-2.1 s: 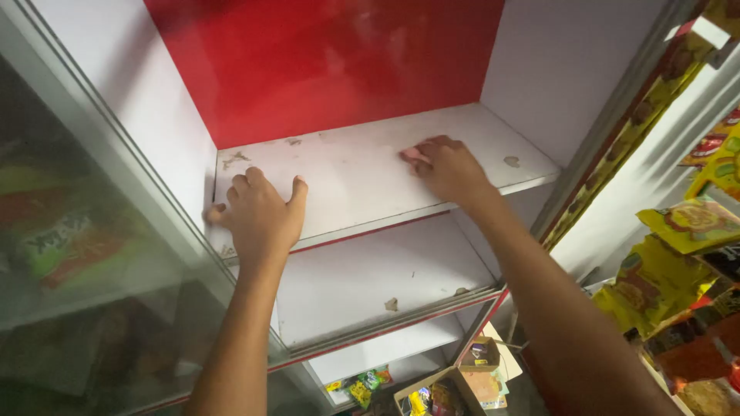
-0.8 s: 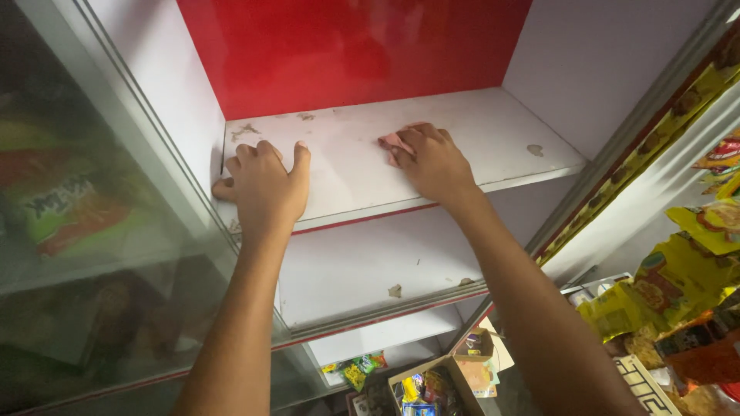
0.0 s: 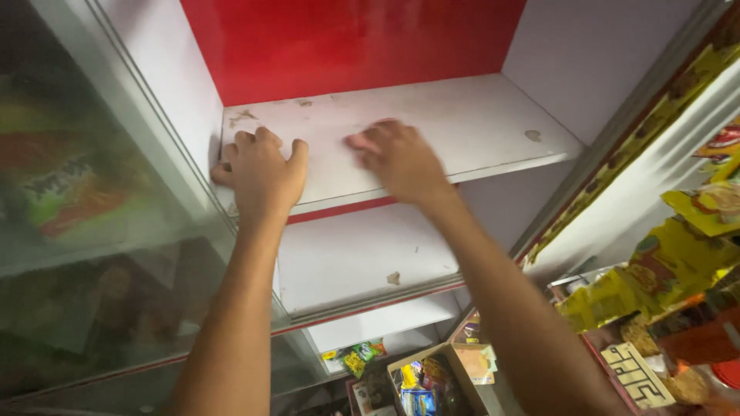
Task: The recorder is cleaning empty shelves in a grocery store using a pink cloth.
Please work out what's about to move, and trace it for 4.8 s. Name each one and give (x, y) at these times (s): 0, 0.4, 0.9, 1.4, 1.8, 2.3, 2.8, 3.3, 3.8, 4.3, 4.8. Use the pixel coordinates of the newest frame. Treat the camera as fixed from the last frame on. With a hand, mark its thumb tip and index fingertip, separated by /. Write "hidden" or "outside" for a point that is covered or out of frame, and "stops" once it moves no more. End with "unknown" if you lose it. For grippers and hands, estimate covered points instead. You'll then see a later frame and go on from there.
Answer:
pink cleaning cloth: (361, 142) (453, 127) (344, 151) (523, 119) (378, 148) (501, 119) (371, 127) (473, 103) (335, 126) (458, 96) (389, 106)
left hand: (299, 146)/(275, 148) (300, 148)/(276, 152) (302, 146)/(277, 145) (303, 147)/(281, 147) (307, 147)/(283, 144) (302, 149)/(279, 141) (307, 150)/(282, 143) (303, 157)/(276, 148) (308, 156)/(275, 146) (302, 157)/(274, 149) (305, 162)/(271, 153)
right hand: (358, 159)/(351, 142) (453, 135)/(457, 121) (346, 167)/(340, 144) (521, 126)/(524, 119) (376, 165)/(364, 151) (495, 126)/(487, 117) (375, 138)/(361, 128) (463, 101)/(459, 106) (341, 137)/(329, 127) (453, 99)/(449, 97) (384, 106)/(388, 107)

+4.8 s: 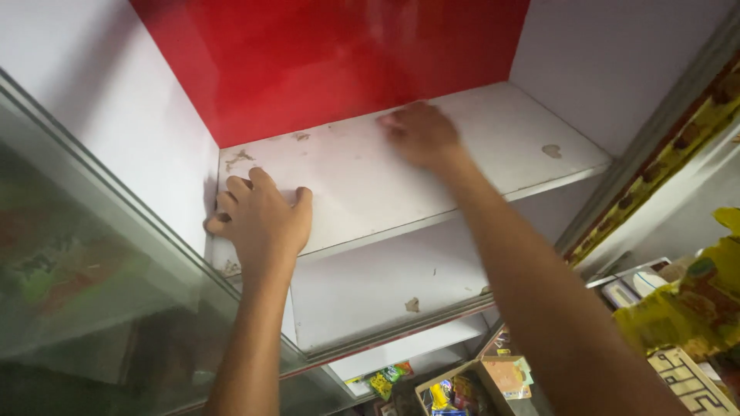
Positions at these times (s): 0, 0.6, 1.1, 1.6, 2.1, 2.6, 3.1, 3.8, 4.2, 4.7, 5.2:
pink cleaning cloth: (391, 121) (417, 101) (443, 99) (242, 173) (228, 166) (213, 159) (204, 160) (343, 124) (427, 105) (305, 157) (520, 117)
left hand: (302, 195)/(264, 188) (298, 188)/(266, 181) (289, 176)/(261, 173) (274, 178)/(226, 156) (288, 178)/(231, 154) (275, 176)/(230, 158) (259, 169)/(219, 162) (261, 168)/(220, 165) (253, 168)/(218, 159) (275, 164)/(239, 168) (270, 159)/(238, 161)
right hand: (385, 122)/(390, 121) (410, 106)/(409, 94) (440, 107)/(446, 111) (248, 213)/(221, 196) (238, 212)/(232, 195) (224, 215)/(223, 205) (204, 185)/(207, 176) (336, 133)/(357, 140) (417, 104)/(437, 118) (293, 196)/(291, 165) (511, 127)/(522, 112)

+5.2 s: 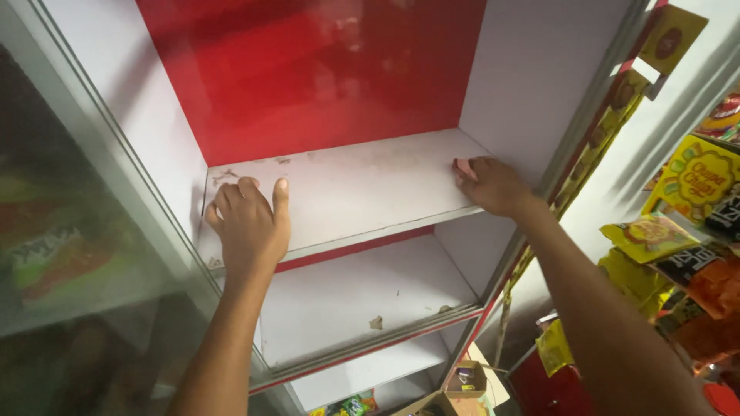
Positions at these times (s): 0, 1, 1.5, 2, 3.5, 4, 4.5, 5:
pink cleaning cloth: (464, 168) (324, 195) (324, 196) (336, 188) (353, 193) (434, 180) (370, 200) (375, 204)
left hand: (285, 185)/(257, 187) (280, 186)/(257, 195) (279, 188)/(251, 200) (278, 193)/(244, 193) (284, 203)/(251, 204) (287, 202)/(256, 203) stops
right hand: (457, 174)/(465, 165) (320, 209)/(330, 184) (318, 212)/(333, 187) (327, 204)/(336, 180) (347, 207)/(344, 189) (429, 184)/(440, 170) (370, 214)/(374, 191) (376, 218)/(377, 200)

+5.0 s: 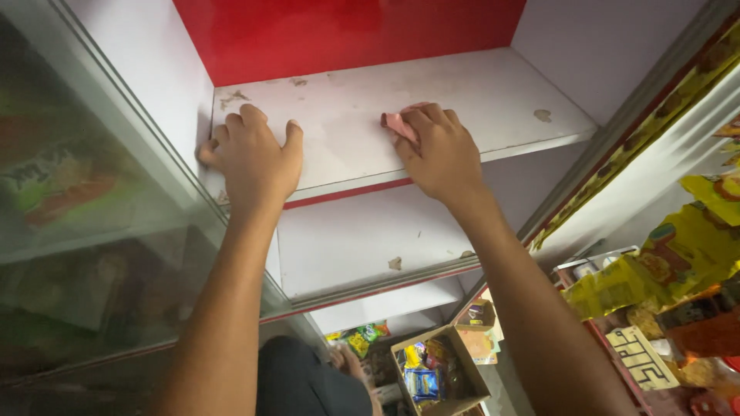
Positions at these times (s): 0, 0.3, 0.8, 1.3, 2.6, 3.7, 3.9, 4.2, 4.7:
pink cleaning cloth: (400, 125) (400, 123) (400, 123) (395, 125) (364, 139) (362, 147) stops
left hand: (294, 128)/(265, 123) (295, 128)/(266, 122) (298, 130)/(265, 124) (315, 141)/(283, 121) (285, 186)/(290, 130) (290, 186)/(292, 141) (293, 189)/(290, 151) (291, 189)/(292, 147) (288, 194)/(290, 152)
right hand: (401, 143)/(403, 120) (403, 136)/(405, 118) (403, 136)/(405, 120) (401, 138)/(402, 122) (394, 161)/(372, 131) (391, 175)/(367, 139) (392, 177)/(366, 144) (400, 175)/(369, 146) (398, 170)/(367, 148)

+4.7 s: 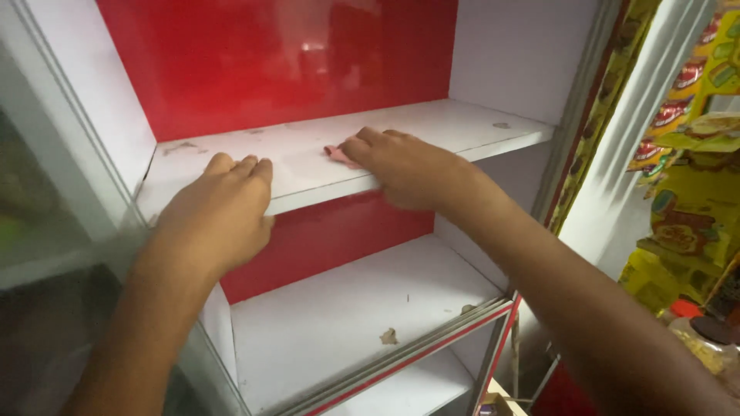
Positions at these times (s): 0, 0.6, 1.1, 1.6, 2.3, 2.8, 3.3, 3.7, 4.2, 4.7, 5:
pink cleaning cloth: (342, 155) (346, 143) (334, 139) (332, 139) (330, 141) (331, 142) (331, 139) (334, 137) (332, 134) (333, 140) (332, 142)
left hand: (261, 218)/(261, 167) (255, 193)/(259, 193) (247, 192)/(252, 189) (236, 186)/(248, 183) (241, 194)/(248, 186) (242, 187)/(248, 178) (237, 189)/(245, 182) (238, 193)/(244, 185) (234, 194)/(237, 182) (233, 187)/(237, 185) (237, 196)/(232, 190)
right hand: (393, 175)/(353, 155) (394, 171)/(331, 143) (384, 165)/(335, 136) (381, 169)/(335, 137) (371, 169)/(335, 142) (372, 170)/(334, 144) (373, 163)/(340, 138) (376, 166)/(344, 134) (371, 169)/(338, 135) (373, 172)/(346, 142) (368, 168)/(341, 140)

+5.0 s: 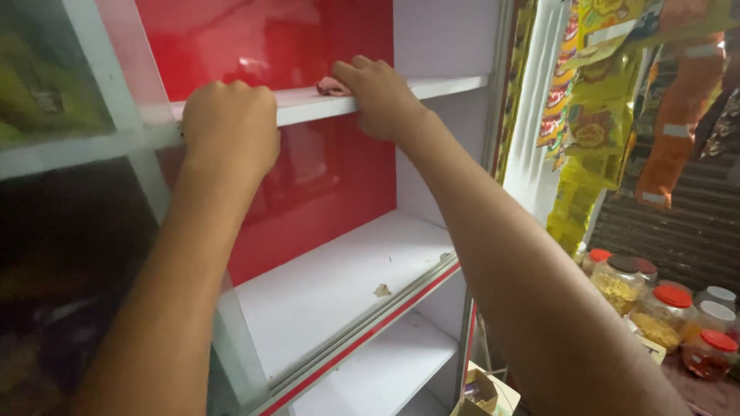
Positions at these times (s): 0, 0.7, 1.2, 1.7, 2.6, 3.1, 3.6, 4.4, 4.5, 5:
pink cleaning cloth: (332, 87) (334, 85) (337, 85) (341, 91) (340, 92) (338, 86) (337, 86) (341, 84) (343, 84) (385, 85)
left hand: (259, 132)/(253, 127) (263, 129)/(259, 124) (266, 133)/(258, 129) (265, 139)/(259, 126) (260, 129)/(258, 125) (252, 126)/(255, 115) (247, 127)/(252, 127) (289, 135)/(278, 125) (319, 149)/(293, 98) (344, 241)/(326, 204)
right hand: (364, 108)/(341, 83) (368, 112)/(343, 84) (372, 114)/(350, 82) (364, 116)/(352, 86) (365, 113)/(350, 90) (363, 106)/(351, 86) (361, 107)/(354, 85) (362, 113)/(354, 84) (369, 107)/(363, 83) (380, 77)/(410, 94)

